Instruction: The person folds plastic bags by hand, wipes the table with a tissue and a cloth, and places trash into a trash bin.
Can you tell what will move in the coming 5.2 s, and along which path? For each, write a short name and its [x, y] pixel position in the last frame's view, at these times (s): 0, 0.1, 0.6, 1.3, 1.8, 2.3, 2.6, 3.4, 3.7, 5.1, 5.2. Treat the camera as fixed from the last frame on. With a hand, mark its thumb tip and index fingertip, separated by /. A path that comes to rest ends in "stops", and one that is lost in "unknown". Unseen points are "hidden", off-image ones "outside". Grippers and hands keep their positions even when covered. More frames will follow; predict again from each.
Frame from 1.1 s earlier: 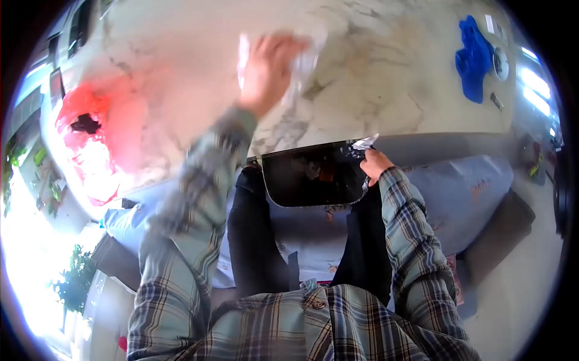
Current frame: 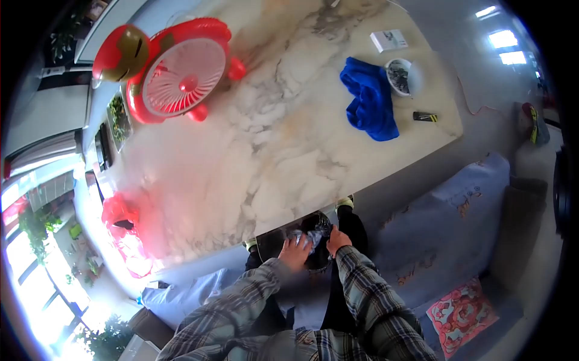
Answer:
blue cloth: [369, 97] [369, 97] [330, 144] [243, 219] [170, 235] [251, 174] [272, 246] [177, 76] [186, 66] [171, 51] [177, 42]
black trash bin: [294, 245] [294, 245] [324, 243] [345, 237] [330, 240] [341, 240] [345, 239] [332, 249] [339, 250] [339, 247] [344, 248]
left hand: [303, 258]/[309, 241] [333, 247]/[340, 227] [333, 163]/[326, 138] [252, 220]/[245, 208] [175, 237]/[161, 241] [251, 194]/[249, 182] [267, 262]/[268, 252] [159, 73]/[149, 73] [179, 57]/[174, 54] [153, 40]/[145, 43] [165, 35]/[166, 31]
right hand: [329, 240]/[335, 229] [329, 237]/[332, 236] [354, 245]/[357, 236] [362, 239]/[364, 224] [354, 242]/[359, 224] [355, 241]/[365, 225] [363, 237]/[370, 223] [359, 246]/[367, 231] [360, 246]/[370, 230] [364, 252]/[375, 236] [365, 255]/[374, 239]

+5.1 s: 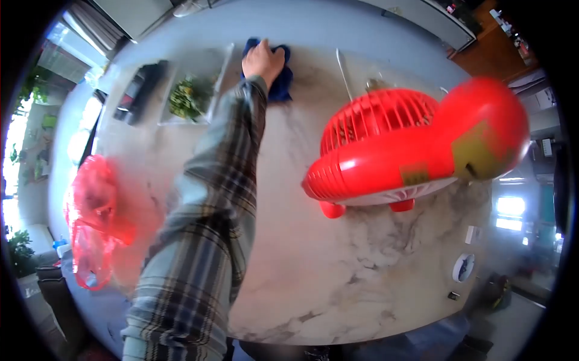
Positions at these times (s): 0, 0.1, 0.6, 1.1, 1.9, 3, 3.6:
blue cloth: [274, 72] [289, 70] [256, 209] outside [342, 278] [342, 278] hidden
black trash bin: [289, 352] [294, 356] [283, 355] [300, 357] [285, 351] outside outside
left hand: [280, 49]/[267, 41] [296, 57]/[298, 52] [284, 230]/[296, 230] outside [159, 305]/[127, 297] unknown
right hand: outside/[326, 357] outside/[325, 359] outside/[325, 352] outside/[325, 360] outside outside outside

